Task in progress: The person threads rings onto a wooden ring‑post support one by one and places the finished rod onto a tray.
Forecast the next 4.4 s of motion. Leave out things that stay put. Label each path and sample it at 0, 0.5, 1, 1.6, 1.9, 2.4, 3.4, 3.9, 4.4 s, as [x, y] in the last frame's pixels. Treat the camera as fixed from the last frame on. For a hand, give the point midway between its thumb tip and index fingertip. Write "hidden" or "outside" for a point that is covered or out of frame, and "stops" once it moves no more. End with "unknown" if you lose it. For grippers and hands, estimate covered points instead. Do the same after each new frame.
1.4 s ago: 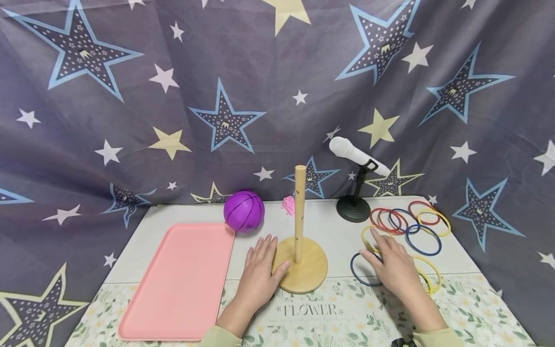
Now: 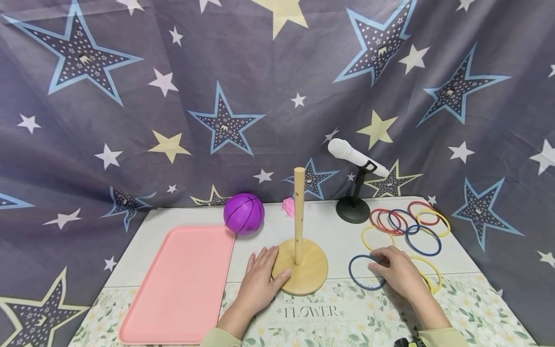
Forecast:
blue plastic ring: [367, 272] [366, 274] [367, 279] [367, 278] [366, 277] [361, 272] [345, 234] [334, 210] [320, 191]
right hand: [363, 259] [364, 261] [366, 263] [365, 264] [365, 262] [360, 256] [347, 215] [339, 191] [328, 173]

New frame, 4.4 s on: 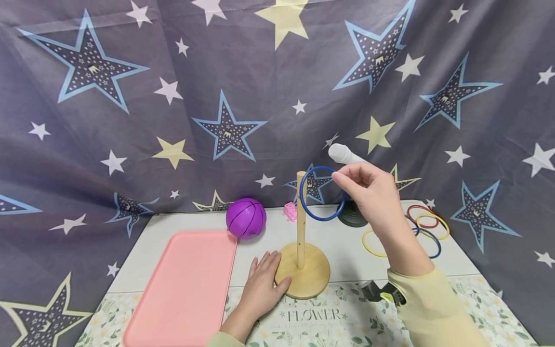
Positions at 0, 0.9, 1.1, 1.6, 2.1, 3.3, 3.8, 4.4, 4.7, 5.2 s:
blue plastic ring: [322, 193] [305, 197] [304, 203] [300, 221] [302, 236] [305, 264] stops
right hand: [329, 176] [314, 184] [311, 190] [308, 209] [309, 224] [309, 249] stops

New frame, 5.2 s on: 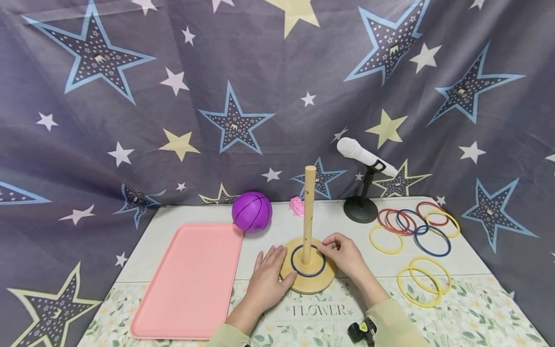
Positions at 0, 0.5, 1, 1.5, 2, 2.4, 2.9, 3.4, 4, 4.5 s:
right hand: [316, 245] [339, 239] [373, 236] [405, 242] [426, 251] [435, 259] [433, 264] [432, 268] [434, 270] [435, 262]

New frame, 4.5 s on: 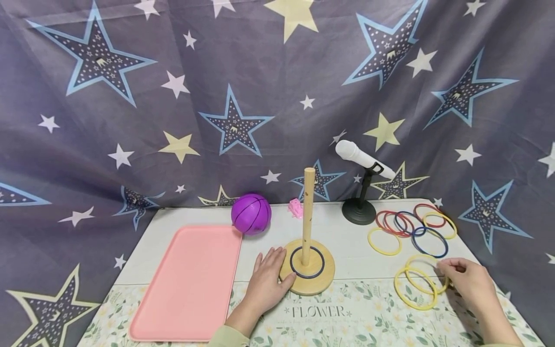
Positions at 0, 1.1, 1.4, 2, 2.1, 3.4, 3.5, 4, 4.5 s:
yellow plastic ring: [427, 275] [418, 233] [407, 223] [383, 209] [381, 208] [317, 192] [314, 191] [311, 192] [313, 206]
right hand: [433, 263] [428, 224] [418, 213] [395, 196] [393, 195] [331, 177] [328, 177] [324, 181] [324, 196]

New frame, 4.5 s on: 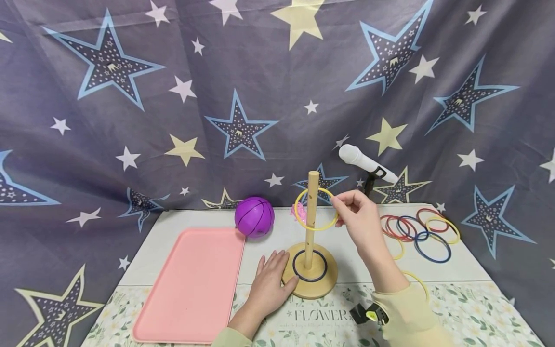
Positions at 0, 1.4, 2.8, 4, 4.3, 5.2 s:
yellow plastic ring: [317, 208] [316, 247] [310, 263] stops
right hand: [327, 199] [324, 237] [318, 254] [322, 253] [328, 251] [364, 245]

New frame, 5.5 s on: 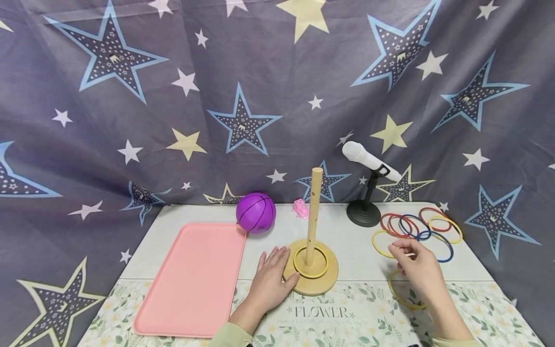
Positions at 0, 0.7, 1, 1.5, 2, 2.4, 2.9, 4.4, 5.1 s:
yellow plastic ring: [409, 288] [409, 288] [409, 288] [409, 288] [410, 289] [409, 289] [408, 291] [395, 255] [365, 221]
right hand: [383, 245] [405, 252] [407, 257] [406, 266] [404, 270] [404, 273] [405, 276] [392, 236] [367, 204]

